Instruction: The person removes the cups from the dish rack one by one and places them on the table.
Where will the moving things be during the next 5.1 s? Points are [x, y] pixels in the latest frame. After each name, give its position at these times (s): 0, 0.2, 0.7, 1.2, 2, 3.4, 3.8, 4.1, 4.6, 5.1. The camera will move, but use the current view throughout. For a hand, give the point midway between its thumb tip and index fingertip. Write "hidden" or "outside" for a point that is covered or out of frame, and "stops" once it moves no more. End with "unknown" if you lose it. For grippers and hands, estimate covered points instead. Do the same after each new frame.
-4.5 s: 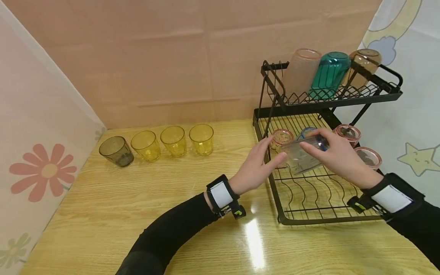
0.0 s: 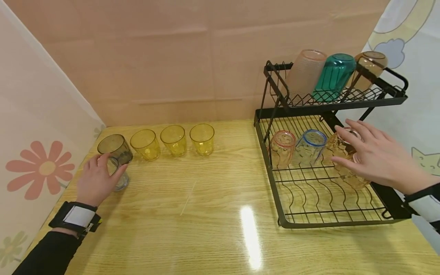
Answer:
peach translucent cup: [353, 176] [353, 176] [353, 176] [354, 169] [350, 170] [313, 163] [286, 155] [277, 153] [263, 154] [243, 162]
left hand: [116, 162] [111, 156] [118, 133] [167, 122] [242, 134] [289, 150] [276, 139] [262, 136] [253, 135] [236, 141]
right hand: [341, 143] [349, 143] [358, 149] [355, 159] [352, 164] [322, 145] [298, 137] [291, 136] [275, 139] [254, 152]

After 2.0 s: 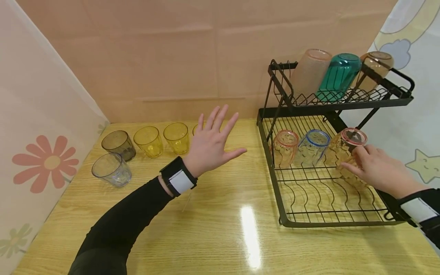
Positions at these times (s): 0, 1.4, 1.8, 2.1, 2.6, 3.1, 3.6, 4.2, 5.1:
peach translucent cup: [353, 171] [320, 164] [296, 155] [287, 153] [273, 154] [252, 160] [209, 173] [166, 170] [156, 165]
left hand: [245, 132] [292, 150] [279, 139] [265, 135] [256, 134] [239, 140] [207, 153] [170, 154] [159, 154]
right hand: [356, 165] [326, 145] [302, 137] [294, 135] [278, 138] [257, 151] [258, 174] [279, 165] [295, 150]

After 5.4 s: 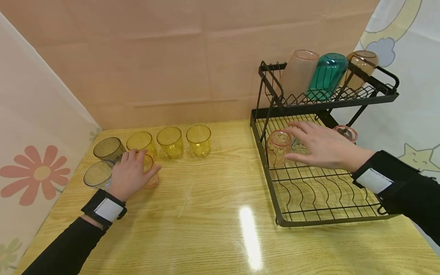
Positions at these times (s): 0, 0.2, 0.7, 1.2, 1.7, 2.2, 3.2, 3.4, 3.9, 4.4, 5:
pink red-rimmed cup: [278, 147] [278, 147] [278, 147] [278, 147] [278, 147] [277, 150] [284, 150] [286, 152] [279, 155] [248, 159] [222, 152]
left hand: [153, 160] [155, 157] [174, 145] [209, 136] [238, 135] [256, 140] [272, 146] [269, 147] [250, 146] [225, 144] [202, 140]
right hand: [290, 143] [290, 139] [280, 133] [272, 133] [270, 134] [269, 141] [282, 140] [286, 142] [278, 139] [250, 141] [231, 136]

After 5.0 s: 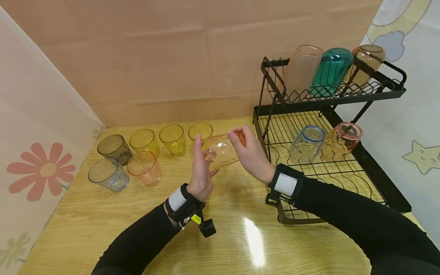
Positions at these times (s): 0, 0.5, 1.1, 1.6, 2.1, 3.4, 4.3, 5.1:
pink red-rimmed cup: [221, 150] [214, 148] [207, 161] [190, 167] [181, 166] [173, 163] stops
left hand: [203, 137] [207, 135] [202, 142] [196, 147] [195, 154] [193, 151] [236, 136] unknown
right hand: [233, 133] [224, 134] [222, 163] [242, 180] [270, 175] [317, 141] [309, 132] [297, 132]

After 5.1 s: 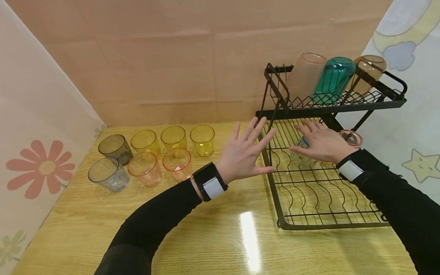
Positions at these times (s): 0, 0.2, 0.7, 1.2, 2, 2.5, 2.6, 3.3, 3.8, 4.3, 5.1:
clear blue-rimmed cup: [305, 151] [305, 151] [304, 152] [303, 152] [289, 151] [264, 149] [259, 149] [230, 147] [224, 158] [219, 166] [211, 163]
right hand: [298, 137] [298, 138] [302, 141] [305, 138] [295, 132] [274, 132] [269, 131] [240, 133] [239, 160] [259, 171] [284, 158]

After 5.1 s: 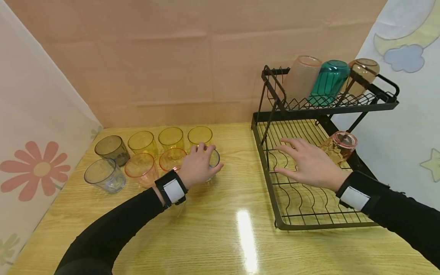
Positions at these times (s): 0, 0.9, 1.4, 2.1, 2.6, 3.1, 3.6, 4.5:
pink faceted cup: [338, 147] [338, 147] [338, 147] [338, 147] [338, 147] [326, 147] [326, 150] [275, 161]
left hand: [221, 156] [226, 152] [250, 138] [285, 146] [294, 151] [301, 154] [303, 161] [262, 159]
right hand: [281, 159] [299, 148] [310, 140] [326, 134] [331, 133] [332, 140] [333, 138] [288, 144]

